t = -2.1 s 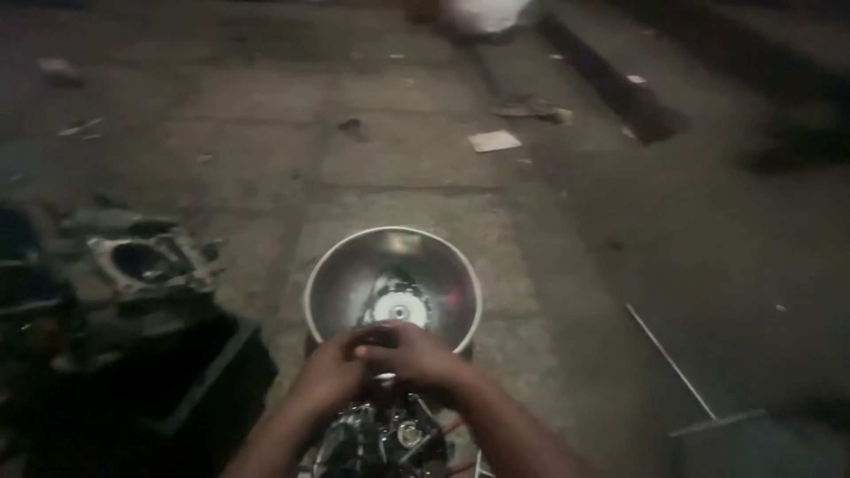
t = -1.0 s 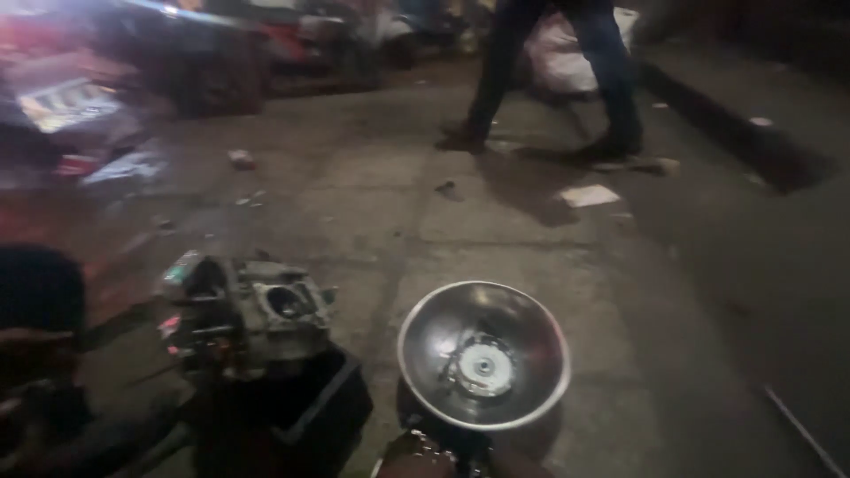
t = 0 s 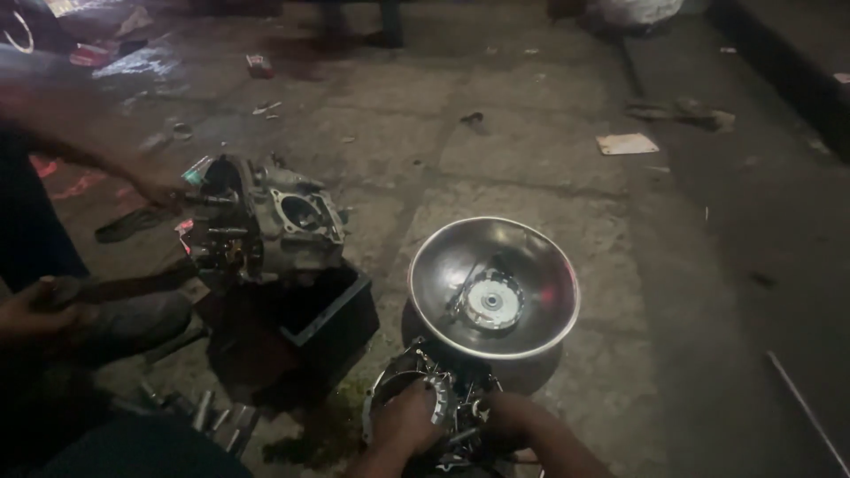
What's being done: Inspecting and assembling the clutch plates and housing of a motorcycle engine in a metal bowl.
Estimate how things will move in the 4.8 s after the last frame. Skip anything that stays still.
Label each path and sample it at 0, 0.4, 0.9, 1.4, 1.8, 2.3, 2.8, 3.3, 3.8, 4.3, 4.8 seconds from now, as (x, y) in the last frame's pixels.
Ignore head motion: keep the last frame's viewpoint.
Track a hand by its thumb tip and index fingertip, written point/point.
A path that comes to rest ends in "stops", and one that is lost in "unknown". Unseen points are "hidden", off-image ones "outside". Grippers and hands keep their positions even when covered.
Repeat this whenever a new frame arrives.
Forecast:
clutch hub with stacked plates: (491, 303) (491, 303) (491, 303) (491, 303) (491, 303) (491, 303) (491, 303) (491, 303) (491, 303) (493, 280) (492, 280)
left hand: (448, 426)/(428, 393) (449, 427)/(427, 390) (446, 436)/(432, 386) (435, 429)/(427, 396) (423, 437)/(420, 414) (389, 391)/(390, 377) (411, 403)/(414, 376) (439, 454)/(429, 390) (383, 379)/(371, 351) (248, 265)/(239, 264) (227, 262)/(223, 258)
right hand: (482, 441)/(477, 416) (489, 435)/(485, 424) (490, 436)/(489, 425) (451, 411)/(461, 415) (436, 418)/(442, 409) (436, 409)/(444, 394) (457, 445)/(460, 433) (493, 384)/(493, 373) (514, 325)/(510, 312) (481, 315)/(486, 311) (488, 300)/(494, 288)

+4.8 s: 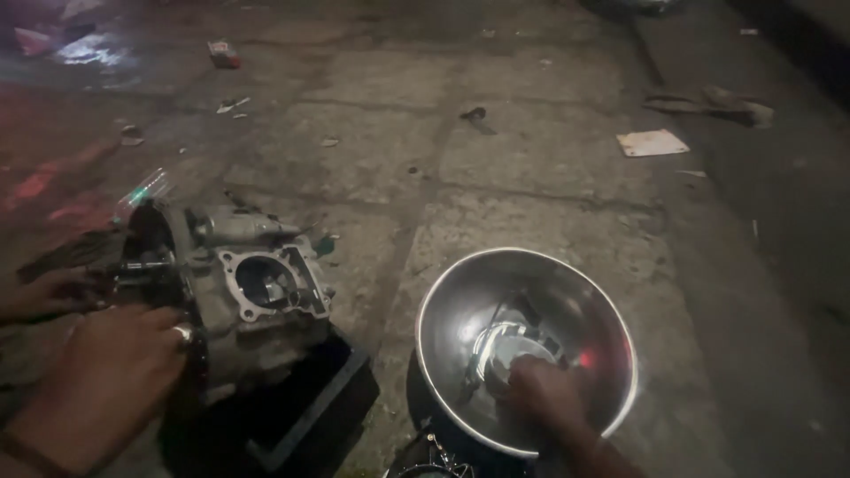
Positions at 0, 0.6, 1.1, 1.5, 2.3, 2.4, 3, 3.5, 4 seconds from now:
clutch hub with stacked plates: (515, 358) (577, 387) outside (441, 469) outside outside (417, 470) (423, 477) outside
left hand: (144, 373)/(138, 367) outside (399, 476)/(397, 474) outside/(424, 470) outside outside outside outside outside/(391, 476)
right hand: (511, 385)/(518, 367) (592, 434)/(600, 428) outside outside outside outside/(530, 477) outside outside outside

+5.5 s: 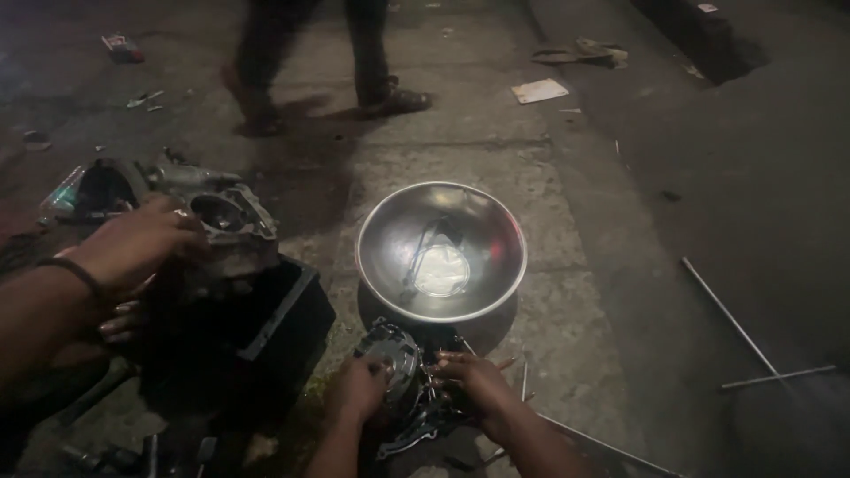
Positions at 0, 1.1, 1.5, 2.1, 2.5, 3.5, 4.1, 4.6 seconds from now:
left hand: (389, 372)/(382, 365) (379, 377)/(374, 370) (374, 379)/(373, 372) (373, 376)/(372, 371) (379, 380)/(374, 372) (376, 383)/(382, 358) (369, 377)/(367, 356) (371, 372)/(362, 360)
right hand: (442, 367)/(434, 356) (439, 370)/(430, 364) (439, 371)/(430, 366) (442, 371)/(434, 366) (444, 374)/(435, 369) (451, 377)/(445, 371) stops

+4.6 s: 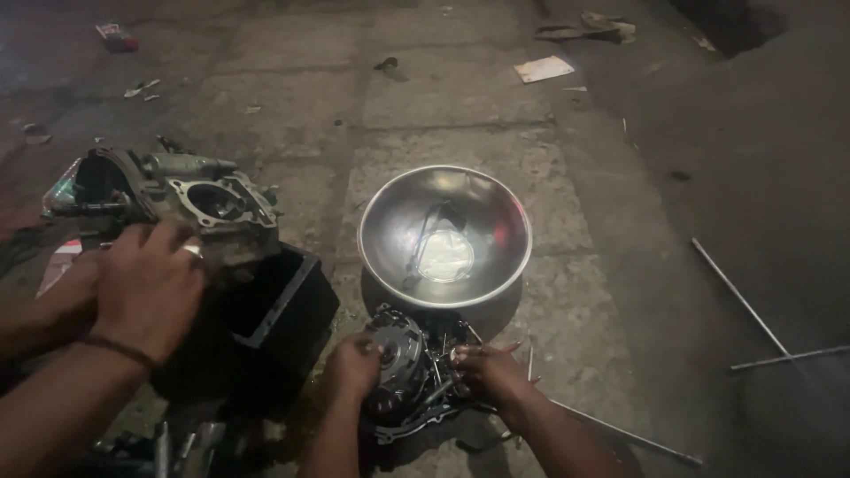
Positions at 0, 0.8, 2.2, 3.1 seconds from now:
clutch hub with stacked plates: (394, 353) (393, 353) (392, 352) (377, 342)
left hand: (379, 350)/(370, 339) (388, 359)/(388, 336) (380, 356)/(384, 334) (378, 327)/(372, 307)
right hand: (461, 359)/(455, 352) (461, 347)/(453, 349) (525, 295)/(511, 298) (495, 287)/(485, 287)

